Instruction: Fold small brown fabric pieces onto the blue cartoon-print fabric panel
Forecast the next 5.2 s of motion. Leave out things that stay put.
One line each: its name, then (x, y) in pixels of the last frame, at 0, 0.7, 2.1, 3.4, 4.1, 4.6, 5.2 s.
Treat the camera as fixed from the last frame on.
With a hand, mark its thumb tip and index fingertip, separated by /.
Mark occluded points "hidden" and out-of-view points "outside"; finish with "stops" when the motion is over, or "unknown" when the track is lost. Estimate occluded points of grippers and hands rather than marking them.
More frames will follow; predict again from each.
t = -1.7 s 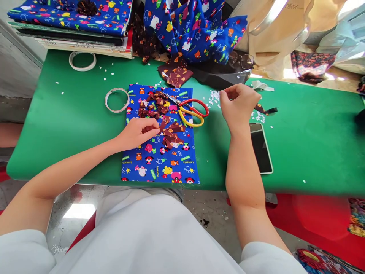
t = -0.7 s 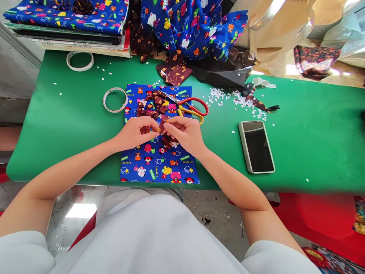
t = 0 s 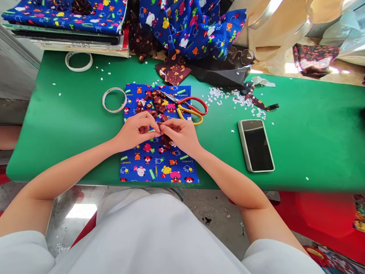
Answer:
scissors with red and yellow handles: (184, 106) (184, 106) (184, 106) (180, 106) (195, 98) (192, 101) (183, 108)
white tape roll: (114, 100) (114, 100) (114, 100) hidden (113, 86) (157, 63) (157, 75)
left hand: (161, 134)/(158, 134) (158, 128)/(155, 129) (160, 128)/(157, 130) (127, 103)/(128, 100) (117, 100)/(119, 97) (152, 84)/(155, 74) (156, 99)/(153, 92)
right hand: (159, 127)/(159, 130) (160, 128)/(158, 128) (161, 125)/(161, 130) (186, 107)/(186, 104) (193, 103)/(195, 100) (185, 106)/(195, 106) (178, 115)/(188, 109)

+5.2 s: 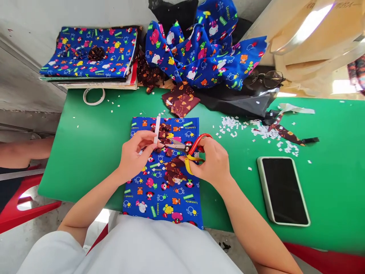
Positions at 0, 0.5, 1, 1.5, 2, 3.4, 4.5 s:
scissors with red and yellow handles: (187, 150) (183, 151) (182, 150) (182, 151) (182, 149) (197, 138) (197, 138)
white tape roll: (157, 130) (160, 131) (157, 130) (158, 131) (154, 127) (128, 124) (128, 124)
left hand: (158, 146)/(155, 138) (159, 148)/(158, 145) (156, 147)/(160, 139) (157, 147)/(160, 141) (152, 142)/(157, 142) (173, 164)/(171, 162) (169, 160)/(168, 160)
right hand: (183, 154)/(193, 150) (183, 152)/(189, 148) (180, 154)/(192, 152) (181, 152)/(194, 154) (183, 151)/(195, 153) (178, 160)/(178, 162) (175, 160)/(170, 162)

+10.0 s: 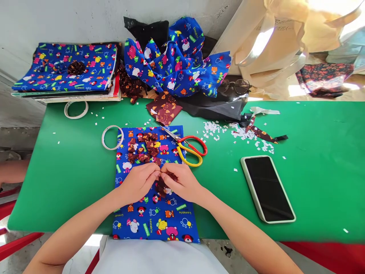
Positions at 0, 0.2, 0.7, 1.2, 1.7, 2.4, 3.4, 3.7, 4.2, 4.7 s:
left hand: (158, 172)/(158, 179) (158, 172)/(158, 179) (158, 172)/(157, 178) (156, 172)/(156, 179) (157, 172)/(157, 177) (156, 172)/(157, 178) (154, 167)/(157, 173) (157, 171)/(157, 170) (156, 170)/(154, 170) (156, 173)/(164, 173)
right hand: (163, 174)/(167, 181) (163, 174)/(166, 181) (163, 173)/(164, 181) (161, 174)/(161, 180) (162, 173)/(162, 180) (161, 173)/(162, 181) (162, 169)/(157, 173) (163, 167)/(158, 170) (205, 135)/(198, 132) (212, 136)/(205, 131)

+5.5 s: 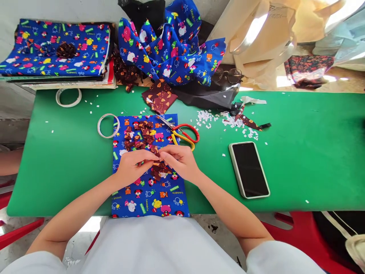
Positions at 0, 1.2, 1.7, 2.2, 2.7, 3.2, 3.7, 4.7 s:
scissors with red and yellow handles: (177, 132) (177, 132) (177, 132) (177, 132) (177, 132) (177, 132) (175, 132) (178, 144)
white tape roll: (108, 126) (108, 126) (108, 126) (108, 126) (108, 126) (108, 126) (108, 123) (136, 128)
left hand: (154, 160)/(159, 161) (154, 157)/(154, 158) (154, 156)/(154, 158) (154, 156)/(153, 156) (154, 158)/(153, 160) (155, 159)/(155, 160) (124, 134)/(127, 128) (137, 146)/(136, 142)
right hand: (161, 153)/(157, 158) (160, 159)/(153, 158) (159, 159)/(154, 158) (158, 160)/(153, 158) (156, 161)/(155, 163) (159, 160)/(158, 163) (184, 135)/(184, 133) (176, 144)/(183, 146)

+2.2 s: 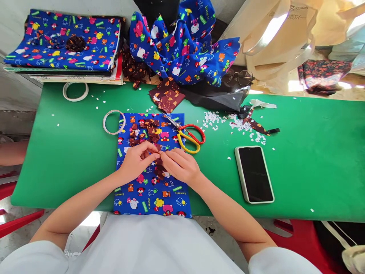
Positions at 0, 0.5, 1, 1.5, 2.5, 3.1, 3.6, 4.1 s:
scissors with red and yellow handles: (182, 132) (182, 132) (182, 132) (181, 132) (183, 144) (178, 147) (176, 150) (172, 147)
white tape roll: (114, 122) (114, 122) (114, 122) (113, 119) (143, 125) (146, 128) stops
left hand: (159, 155)/(157, 154) (158, 157)/(158, 158) (159, 158)/(160, 159) (129, 131)/(132, 125) (143, 143)/(142, 139) (147, 146)/(146, 136) (148, 148)/(148, 142) (147, 148)/(149, 141)
right hand: (163, 158)/(158, 157) (161, 160)/(160, 161) (164, 158)/(163, 162) (190, 134)/(190, 133) (181, 143)/(189, 146) (175, 144)/(185, 149) (168, 150)/(184, 149) (171, 145)/(182, 147)

